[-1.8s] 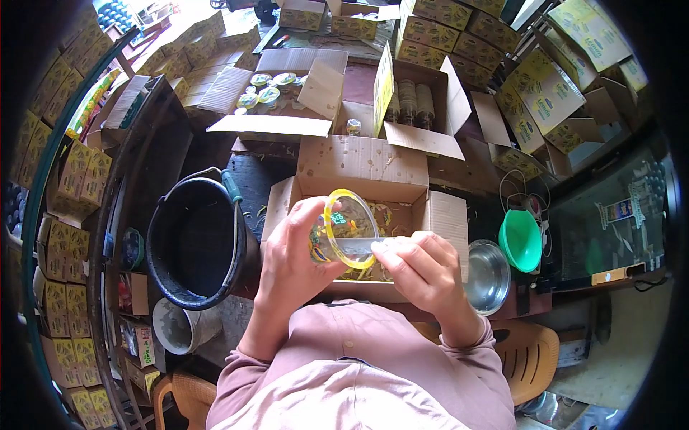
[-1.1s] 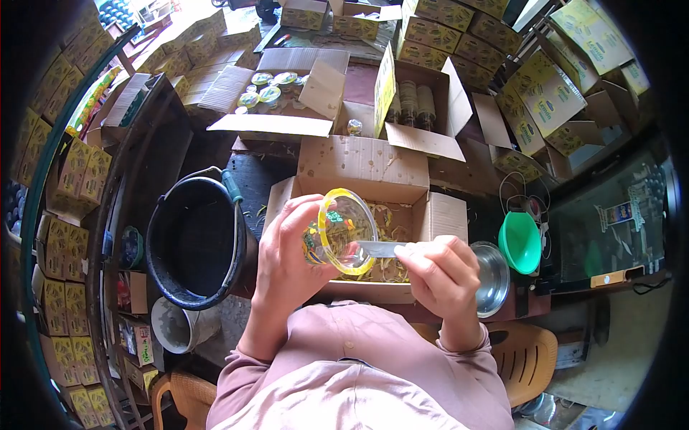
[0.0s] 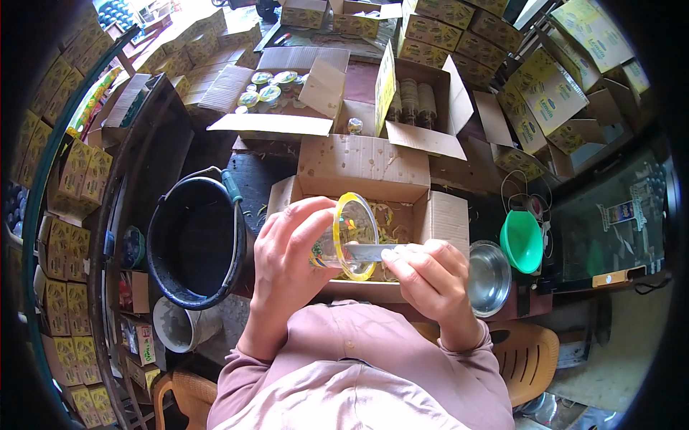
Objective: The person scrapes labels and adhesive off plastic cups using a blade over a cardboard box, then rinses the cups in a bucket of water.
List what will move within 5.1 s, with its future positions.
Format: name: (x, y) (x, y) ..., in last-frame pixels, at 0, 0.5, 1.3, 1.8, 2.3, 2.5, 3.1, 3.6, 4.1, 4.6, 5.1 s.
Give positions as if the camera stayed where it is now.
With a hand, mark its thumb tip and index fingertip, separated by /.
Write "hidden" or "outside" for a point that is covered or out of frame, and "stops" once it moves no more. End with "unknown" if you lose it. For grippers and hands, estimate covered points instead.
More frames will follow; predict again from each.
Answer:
metal cutter blade: (370, 253) (366, 247) (365, 239) (369, 235) (400, 217) (413, 226) hidden hidden (397, 248) (428, 245) (437, 267)
clear printed cup with yellow rim: (342, 238) (349, 238) (345, 231) (346, 230) (340, 227) (338, 227) (285, 217) (203, 216) (186, 226) (234, 207) (340, 212)
left hand: (347, 253)/(333, 212) (352, 255)/(342, 213) (347, 251)/(331, 205) (357, 248)/(331, 201) (355, 247)/(324, 198) (361, 250)/(319, 198) (314, 239)/(269, 187) (184, 228)/(191, 208) (180, 238)/(186, 211) (226, 212)/(214, 188) (353, 233)/(341, 202)
right hand: (395, 268)/(391, 257) (387, 263)/(383, 252) (388, 252)/(385, 241) (393, 249)/(389, 237) (420, 230)/(419, 226) (414, 227)/(418, 225) (397, 251)/(388, 232) (394, 249)/(389, 230) (397, 252)/(394, 233) (431, 255)/(440, 240) (436, 268)/(452, 257)

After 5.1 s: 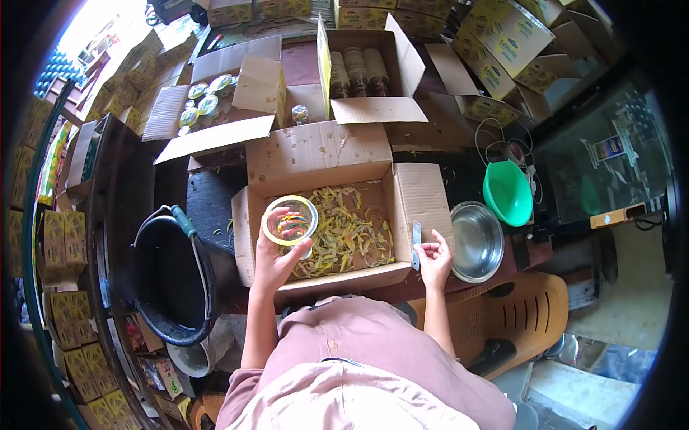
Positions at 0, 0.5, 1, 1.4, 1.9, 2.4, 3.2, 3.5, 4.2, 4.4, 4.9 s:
clear printed cup with yellow rim: (290, 223) (282, 222) (251, 220) (245, 179) (299, 207) (304, 227) (309, 210) (309, 215) (290, 200) (284, 193) (288, 96)
clear printed empty cup: (300, 115) (300, 115) (297, 115) (333, 99) (325, 197) (328, 214) (314, 182) (315, 182) (295, 177) (291, 174) (292, 86)
left hand: (308, 241)/(289, 211) (299, 240)/(276, 212) (271, 231)/(247, 207) (230, 193)/(214, 181) (280, 232)/(266, 191) (276, 244)/(280, 201) (277, 213)/(308, 192) (279, 209)/(306, 189) (272, 210)/(291, 189) (266, 205)/(287, 183) (239, 217)/(256, 199)
right hand: (416, 247)/(431, 231) (370, 172)/(374, 174) (292, 120)/(295, 103) (353, 100)/(358, 86) (360, 191)/(353, 164) (337, 222)/(348, 176) (290, 177)/(298, 144) (292, 184)/(294, 160) (284, 179)/(312, 132) (289, 173)/(309, 125) (288, 87)/(299, 70)

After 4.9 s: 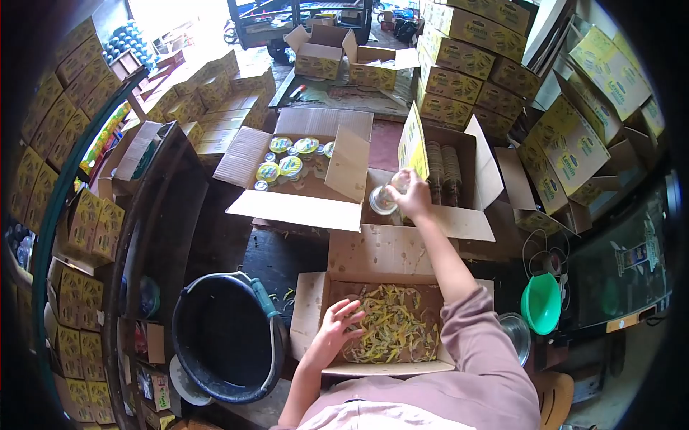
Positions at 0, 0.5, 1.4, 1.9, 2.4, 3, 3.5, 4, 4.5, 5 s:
clear printed empty cup: (394, 189) (385, 204) stops
plastic cup with yellow lemon lid: (262, 186) (262, 186) (262, 186) (262, 186) (262, 186) (262, 187) (265, 183) (261, 153) (405, 316) (404, 352)
left hand: (338, 320)/(348, 300) (343, 331)/(340, 310) (380, 373)/(375, 347) (371, 370)/(363, 345) (336, 297)/(320, 271) (270, 189)/(251, 181) (266, 179)/(247, 169) (257, 144)/(239, 133) (372, 305)/(377, 296) (406, 365)/(402, 335)
right hand: (389, 188)/(402, 173) (377, 213)/(390, 187) (487, 348)/(493, 337) (505, 342)/(505, 339) (509, 334)/(511, 348) (505, 347)/(521, 328) (511, 336)/(537, 306) (428, 307)/(444, 282) (444, 337)/(441, 287) (398, 369)/(416, 331)

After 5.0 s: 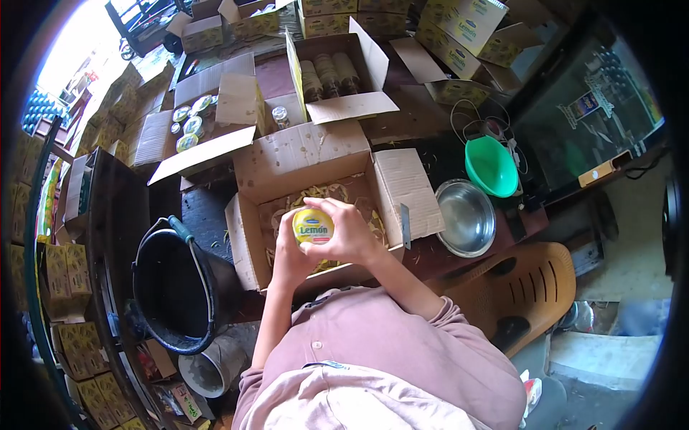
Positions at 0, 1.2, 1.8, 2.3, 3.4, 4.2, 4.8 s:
metal cutter blade: (406, 226) (406, 227) (415, 227) (309, 216) (145, 301) (158, 291) (156, 309)
plastic cup with yellow lemon lid: (313, 228) (300, 243) (304, 236) (298, 228) (158, 302) (166, 306) (164, 310)
left hand: (325, 244)/(304, 211) (321, 252)/(290, 228) (317, 248)/(289, 218) (311, 242)/(285, 206) (180, 306)/(145, 288) (181, 308)/(150, 300) (174, 304)/(147, 308)
right hand: (306, 244)/(307, 196) (412, 243)/(419, 238) (416, 247)/(417, 236) (342, 231)/(320, 218) (166, 293)/(148, 304) (176, 285)/(162, 289) (172, 313)/(162, 308)

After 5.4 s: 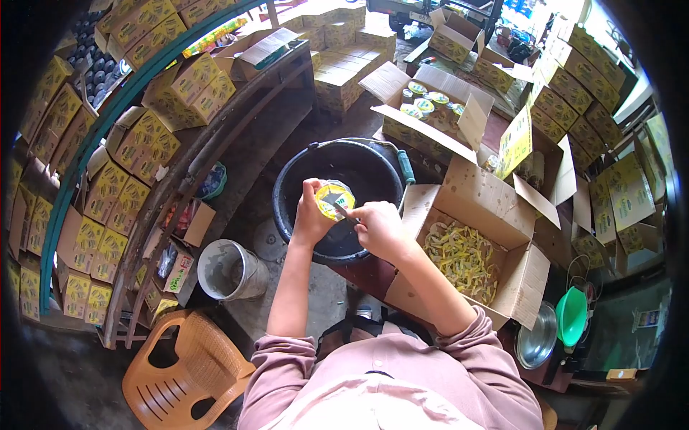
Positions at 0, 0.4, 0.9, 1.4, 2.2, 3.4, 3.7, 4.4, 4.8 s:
metal cutter blade: (342, 211) (438, 242) (498, 280) (513, 277) (519, 284) (524, 276) (523, 267) (533, 230) (542, 235)
plastic cup with yellow lemon lid: (333, 202) (320, 202) (304, 178) (306, 159) (293, 219) (297, 210) (297, 220) (468, 165) (517, 225)
left hand: (347, 208)/(320, 186) (333, 212)/(331, 174) (320, 191)/(331, 167) (321, 166)/(327, 145) (307, 241)/(297, 220) (310, 227)/(295, 211) (306, 240)/(292, 219) (476, 188)/(464, 159) (517, 249)/(519, 209)
right hand: (362, 227)/(351, 216) (447, 263)/(447, 241) (494, 298)/(501, 283) (509, 295)/(516, 282) (513, 301)/(522, 289) (518, 295)/(527, 281) (519, 284)/(526, 271) (525, 251)/(530, 240) (557, 247)/(559, 240)

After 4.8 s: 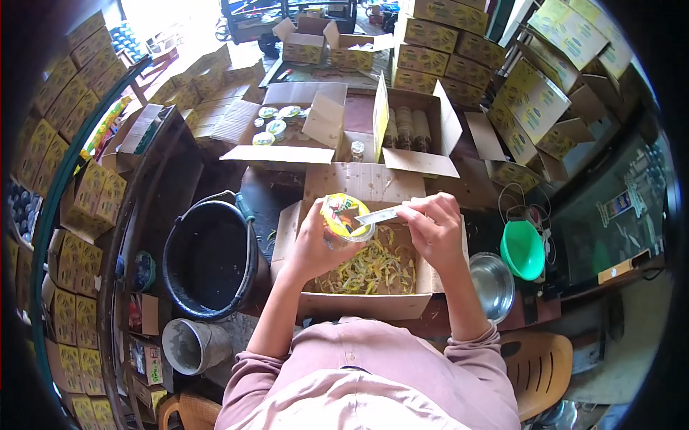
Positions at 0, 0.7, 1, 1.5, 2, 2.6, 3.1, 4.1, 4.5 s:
plastic cup with yellow lemon lid: (344, 220) (354, 219) (353, 215) (355, 215) (356, 219) (362, 236) (364, 248) (364, 227) (367, 231)
left hand: (359, 243)/(339, 202) (359, 240)/(342, 202) (358, 237)/(346, 200) (358, 234)/(348, 206) (359, 239)/(356, 207) (360, 252)/(369, 223) (354, 259)/(375, 239) (372, 253)/(359, 206) (371, 257)/(364, 213)
right hand: (409, 219)/(403, 212) (398, 228)/(391, 216) (394, 218)/(385, 197) (393, 216)/(386, 188) (395, 217)/(387, 188) (396, 221)/(390, 194) stops

